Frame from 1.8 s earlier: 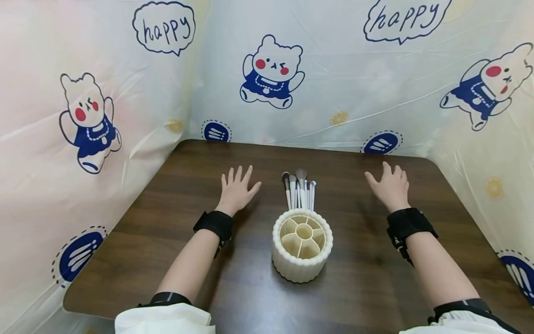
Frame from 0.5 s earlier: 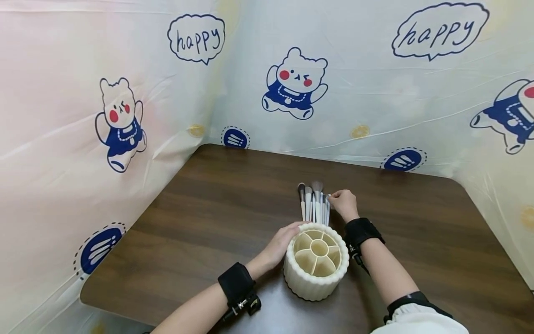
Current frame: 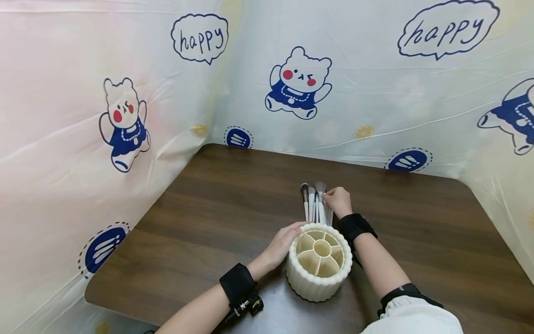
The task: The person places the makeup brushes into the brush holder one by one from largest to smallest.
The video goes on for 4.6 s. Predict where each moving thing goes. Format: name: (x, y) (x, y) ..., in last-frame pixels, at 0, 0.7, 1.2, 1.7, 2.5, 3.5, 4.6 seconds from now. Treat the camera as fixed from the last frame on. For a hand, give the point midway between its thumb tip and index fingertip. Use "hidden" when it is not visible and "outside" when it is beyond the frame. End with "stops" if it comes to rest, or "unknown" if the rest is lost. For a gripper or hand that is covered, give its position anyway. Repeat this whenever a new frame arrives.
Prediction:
cream ribbed brush holder: (319, 263) (317, 261) (304, 254) (278, 232) (246, 212) stops
large fluffy powder brush: (321, 205) (321, 205) (321, 205) (321, 205) (322, 202) (315, 142) (250, 167)
left hand: (299, 226) (297, 229) (283, 223) (255, 206) (217, 191) stops
right hand: (317, 199) (314, 200) (312, 199) (309, 200) (315, 195) (310, 131) (241, 166)

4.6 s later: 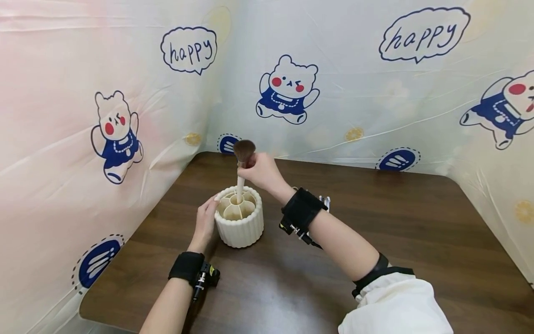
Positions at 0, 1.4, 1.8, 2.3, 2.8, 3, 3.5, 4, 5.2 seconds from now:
large fluffy powder brush: (242, 173) (232, 200) (231, 196) stops
right hand: (232, 172) (228, 203) (227, 199) (258, 169) (282, 167) (282, 176) (284, 192) (288, 197) (283, 198)

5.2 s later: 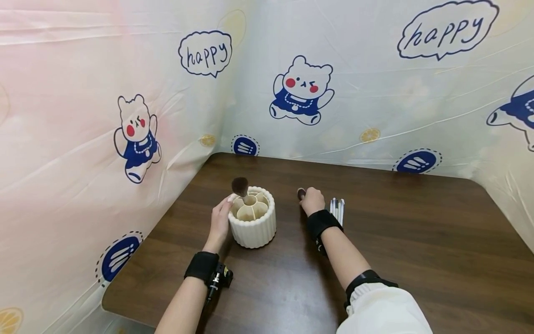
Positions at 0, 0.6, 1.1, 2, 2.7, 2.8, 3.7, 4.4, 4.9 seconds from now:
dark-headed foundation brush: (305, 200) (314, 188) (316, 163) (257, 170) (252, 188) stops
right hand: (295, 200) (301, 182) (305, 154) (247, 161) (244, 186) (244, 187) (250, 184) (304, 174) (311, 197)

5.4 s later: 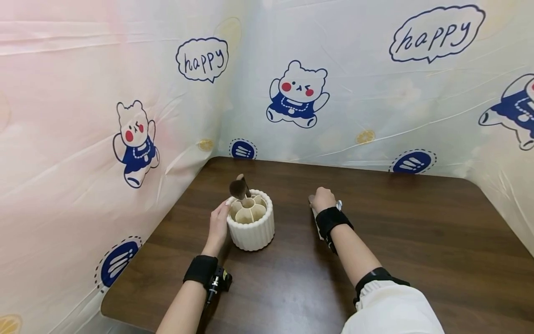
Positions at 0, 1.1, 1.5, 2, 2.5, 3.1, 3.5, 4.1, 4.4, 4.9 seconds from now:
gray angled makeup brush: (315, 212) (319, 206) (319, 184) (301, 163) (277, 162) (263, 177) (263, 184) (261, 192) (259, 195) (258, 197)
right hand: (306, 202) (307, 196) (303, 171) (290, 151) (263, 152) (250, 170) (249, 177) (248, 188) (247, 193) (248, 198)

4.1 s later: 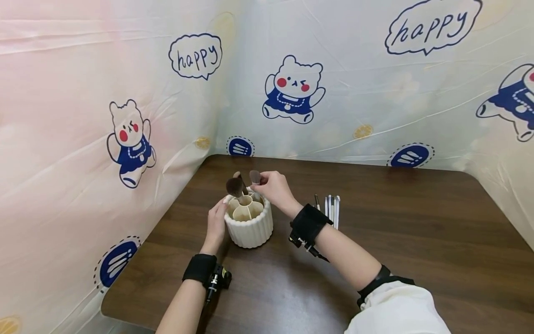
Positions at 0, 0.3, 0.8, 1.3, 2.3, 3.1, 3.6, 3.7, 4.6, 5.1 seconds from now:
right hand: (244, 186) (243, 191) (245, 196) (245, 195) (245, 198) (250, 197) (263, 205) (262, 208) (254, 210) (257, 209)

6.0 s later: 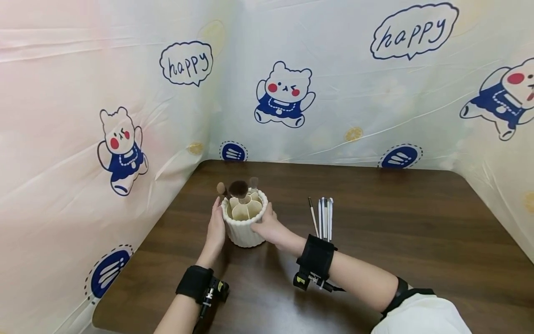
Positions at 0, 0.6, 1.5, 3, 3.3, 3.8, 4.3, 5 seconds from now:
right hand: (254, 215) (254, 211) (253, 214) (294, 190) (320, 195) (329, 208) stops

